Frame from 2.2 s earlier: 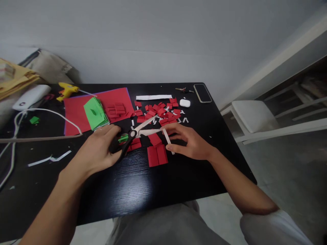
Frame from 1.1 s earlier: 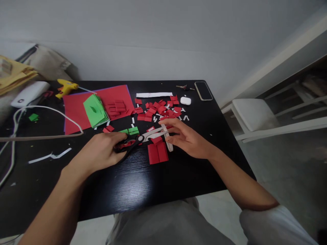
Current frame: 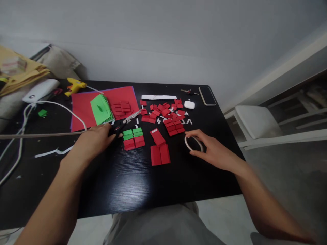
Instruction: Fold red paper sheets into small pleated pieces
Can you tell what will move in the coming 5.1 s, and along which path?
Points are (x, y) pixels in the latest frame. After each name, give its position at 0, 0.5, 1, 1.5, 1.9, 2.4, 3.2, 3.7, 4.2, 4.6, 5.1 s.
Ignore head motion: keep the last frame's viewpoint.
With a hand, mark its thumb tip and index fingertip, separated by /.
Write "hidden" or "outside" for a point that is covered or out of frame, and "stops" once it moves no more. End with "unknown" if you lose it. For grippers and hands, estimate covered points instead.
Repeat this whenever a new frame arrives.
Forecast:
narrow pleated red paper piece: (157, 137) (157, 137) (157, 137) (157, 137) (158, 138) (154, 131) (157, 141) (156, 145) (155, 146) (155, 146) (156, 142)
small white tape strip: hidden hidden hidden (151, 140) (140, 125) (144, 130) (151, 137) (151, 137) (150, 137) (151, 136) (153, 135)
left hand: (119, 133)/(111, 134) (116, 132)/(113, 129) (148, 135)/(148, 134) (151, 141)/(148, 146) (144, 131)/(140, 131) (148, 138)/(138, 125) (148, 139)/(148, 143) (149, 139)/(149, 142) (149, 138)/(148, 142) (150, 138)/(147, 144) (145, 134)/(142, 140)
right hand: (190, 151)/(185, 138) (191, 143)/(184, 130) (171, 139)/(153, 131) (160, 139)/(154, 125) (159, 140)/(148, 129) (158, 134)/(160, 131) (152, 137)/(155, 133) (150, 139)/(153, 135) (150, 140)/(153, 136) (151, 139)/(153, 137) (154, 137)/(157, 134)

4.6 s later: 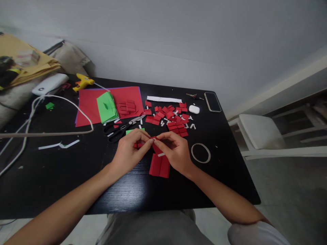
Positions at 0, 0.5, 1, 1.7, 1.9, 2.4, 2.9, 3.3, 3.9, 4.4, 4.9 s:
narrow pleated red paper piece: (158, 148) (159, 144) (157, 154) (158, 154) stops
small white tape strip: (155, 138) (157, 137) (155, 144) (158, 144) (157, 144) (157, 144) (158, 144) (159, 142) hidden hidden hidden
left hand: (153, 140)/(150, 145) (149, 135)/(145, 141) (156, 145)/(153, 149) (157, 146)/(155, 147) (157, 145)/(155, 146) (157, 146)/(155, 146) (157, 146)/(155, 145) (158, 145)/(155, 146) (157, 148)/(155, 150) stops
right hand: (154, 141)/(156, 139) (158, 139)/(161, 136) (158, 144)/(159, 142) (160, 144)/(161, 142) (160, 144)/(161, 142) (160, 143)/(161, 142) (160, 144)/(161, 142) (161, 143)/(163, 140) (162, 146)/(155, 144) (162, 147)/(155, 146) (161, 147)/(156, 147)

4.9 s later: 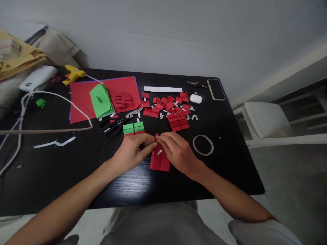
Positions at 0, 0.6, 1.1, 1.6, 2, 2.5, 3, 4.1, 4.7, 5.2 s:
narrow pleated red paper piece: (157, 146) (157, 146) (157, 147) (157, 147) (157, 147) (156, 147) (156, 144) (153, 132) (151, 134) (149, 132)
left hand: (156, 144)/(155, 146) (156, 144)/(154, 147) (155, 144)/(152, 150) (155, 145)/(152, 150) (155, 144)/(152, 149) (155, 144)/(153, 149) (154, 140)/(152, 143) (158, 148)/(154, 148) (159, 151)/(155, 151) (156, 146)/(154, 147)
right hand: (160, 141)/(155, 141) (160, 140)/(156, 142) (160, 141)/(156, 143) (161, 141)/(156, 143) (160, 141)/(156, 143) (160, 142)/(156, 143) (170, 131)/(167, 134) (157, 142)/(159, 134) (157, 142)/(160, 136) (157, 141)/(159, 133)

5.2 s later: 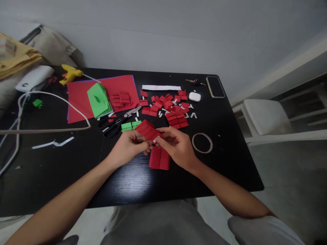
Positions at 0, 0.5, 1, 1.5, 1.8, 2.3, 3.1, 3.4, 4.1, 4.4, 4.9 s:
narrow pleated red paper piece: (148, 131) (149, 129) (149, 130) (151, 130) (151, 130) (152, 130) (153, 130) (152, 129) (156, 134) (156, 132) (148, 128)
left hand: (155, 145)/(153, 146) (157, 141)/(153, 143) (155, 140)/(151, 145) (154, 141)/(150, 147) (155, 141)/(150, 147) (155, 141)/(150, 147) (156, 141)/(151, 147) (156, 141)/(151, 146) (154, 143)/(151, 147) (155, 143)/(151, 147) (151, 139)/(150, 142)
right hand: (155, 140)/(158, 132) (157, 139)/(156, 139) (157, 140)/(151, 138) (156, 139)/(152, 140) (157, 139)/(153, 139) (157, 139)/(153, 140) (158, 139)/(155, 141) (158, 138)/(155, 140) (159, 141)/(156, 145) (160, 141)/(156, 145) (173, 130)/(172, 131)

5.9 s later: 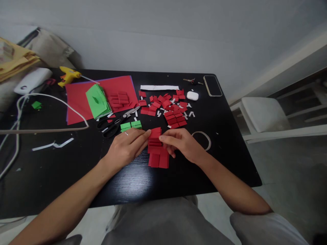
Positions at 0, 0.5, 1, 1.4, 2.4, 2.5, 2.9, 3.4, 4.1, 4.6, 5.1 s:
narrow pleated red paper piece: (155, 141) (157, 133) (155, 138) (156, 138) (152, 156) stops
left hand: (148, 140)/(153, 133) (155, 139)/(151, 136) (154, 135)/(152, 139) (156, 137)/(153, 139) (152, 152)/(146, 158) stops
right hand: (157, 138)/(162, 146) (158, 136)/(159, 141) (156, 139)/(158, 142) (156, 139)/(158, 142) (162, 164)/(155, 159) (162, 164)/(156, 159) (163, 164)/(155, 161) (163, 164)/(156, 162) (162, 165)/(154, 160) stops

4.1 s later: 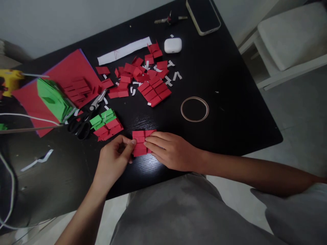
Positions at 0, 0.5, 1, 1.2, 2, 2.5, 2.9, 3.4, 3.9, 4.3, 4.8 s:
wide folded red paper piece: (149, 140) (149, 140) (149, 140) (149, 140) (149, 139) (149, 139) (149, 140) (148, 140) (146, 144) (146, 143) (146, 146)
left hand: (136, 140)/(133, 147) (137, 140)/(133, 147) (137, 140)/(133, 148) (138, 140)/(132, 147) (137, 140)/(132, 148) (137, 141)/(133, 147) (141, 150)/(145, 142) (142, 154)/(148, 143) (150, 163)/(143, 143) (156, 169)/(149, 148) (157, 169)/(150, 147)
right hand: (152, 151)/(142, 148) (152, 151)/(144, 148) (152, 151)/(144, 148) (152, 150)/(145, 147) (153, 150)/(144, 145) (153, 150)/(144, 145) (152, 151)/(145, 145) (152, 151)/(144, 147) (151, 150)/(141, 144) (151, 151)/(140, 144) (146, 141)/(139, 136)

